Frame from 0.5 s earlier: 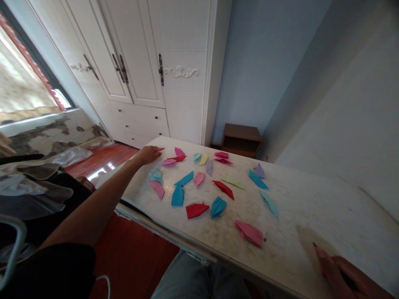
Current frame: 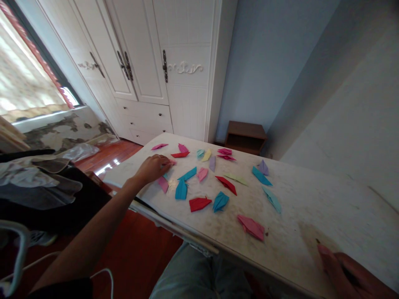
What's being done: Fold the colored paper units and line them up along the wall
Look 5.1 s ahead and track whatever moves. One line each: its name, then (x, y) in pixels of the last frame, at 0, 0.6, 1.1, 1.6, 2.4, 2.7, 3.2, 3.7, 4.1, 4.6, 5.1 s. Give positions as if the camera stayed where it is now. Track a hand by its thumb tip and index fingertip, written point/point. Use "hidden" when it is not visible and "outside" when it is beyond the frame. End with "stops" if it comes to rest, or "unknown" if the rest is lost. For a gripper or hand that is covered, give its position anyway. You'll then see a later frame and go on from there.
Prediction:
light pink paper unit: (163, 184) (164, 184) (163, 184) (149, 180) stops
pink paper unit: (252, 227) (252, 227) (252, 227) (252, 227) (252, 227) (252, 227) (252, 227) (252, 227) (252, 227) (255, 218) (324, 207)
left hand: (172, 164)/(173, 164) (165, 189)/(166, 182) (160, 201)/(163, 186) (150, 195)/(150, 181) (240, 245)/(235, 248) (235, 241)/(230, 247) (236, 242)/(232, 247) (236, 237)/(230, 244) (235, 216)/(229, 222) (235, 217)/(229, 223) (233, 220)/(227, 223)

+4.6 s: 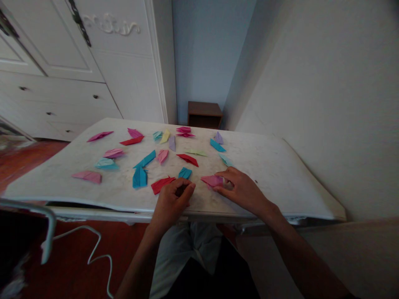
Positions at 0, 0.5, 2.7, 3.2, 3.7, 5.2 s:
pink paper unit: (213, 181) (253, 155) (283, 139) stops
red paper unit: (161, 184) (161, 184) (161, 184) (161, 184) (161, 184) (171, 155)
right hand: (215, 187)/(214, 179) (246, 163)/(257, 155) (283, 143)/(286, 145) (282, 140)/(286, 143) (243, 143)/(241, 147) (219, 182)/(225, 187)

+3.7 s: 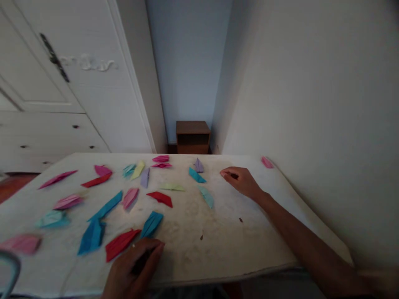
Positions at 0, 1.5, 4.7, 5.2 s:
red paper unit: (121, 243) (130, 207) (258, 161) (258, 163)
right hand: (223, 172)/(223, 176) (195, 230)/(205, 235) (188, 223)/(178, 205) (189, 221)/(191, 220)

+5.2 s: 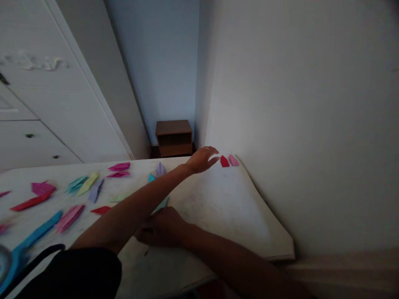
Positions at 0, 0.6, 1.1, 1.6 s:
left hand: (219, 159)/(219, 154) (139, 254)/(146, 256) (121, 267)/(132, 267) (117, 272)/(129, 272)
right hand: (137, 237)/(144, 235) (140, 228)/(153, 233) (99, 216)/(111, 207) (98, 237)/(78, 247)

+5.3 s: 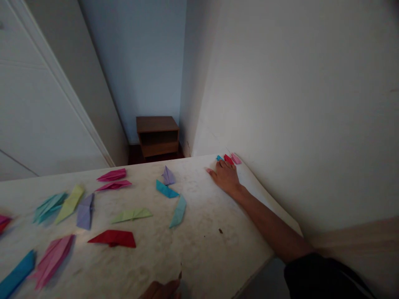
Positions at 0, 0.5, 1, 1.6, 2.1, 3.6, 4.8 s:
pink paper unit: (54, 259) (54, 259) (54, 259) (54, 259) (65, 255) (168, 216) (174, 206)
right hand: (208, 169)/(217, 165) (205, 174)/(209, 167) (199, 180)/(195, 178) (190, 207)/(183, 203) (186, 208)/(183, 204) (178, 219)/(173, 217) (180, 210)/(176, 209)

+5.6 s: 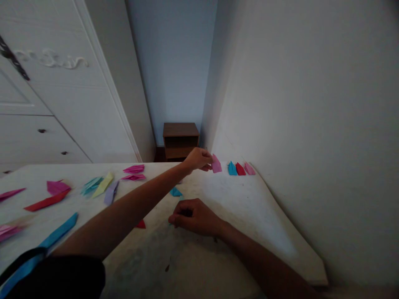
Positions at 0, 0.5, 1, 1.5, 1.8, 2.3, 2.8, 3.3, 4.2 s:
pink paper unit: (216, 164) (222, 168) (222, 169) stops
left hand: (214, 161)/(213, 163) (218, 163)/(216, 165) (223, 171)/(223, 169) (223, 169)/(222, 165) (209, 169)/(209, 167) (134, 238)/(144, 236) (94, 268)/(108, 264) (80, 280)/(98, 276) (74, 279)/(94, 277)
right hand: (169, 221)/(175, 225) (172, 221)/(173, 222) (172, 221)/(173, 222) (172, 220)/(173, 222) (172, 218)/(174, 219) (171, 218)/(178, 222) (144, 214)/(157, 217) (6, 238)/outside (27, 221)/(32, 222)

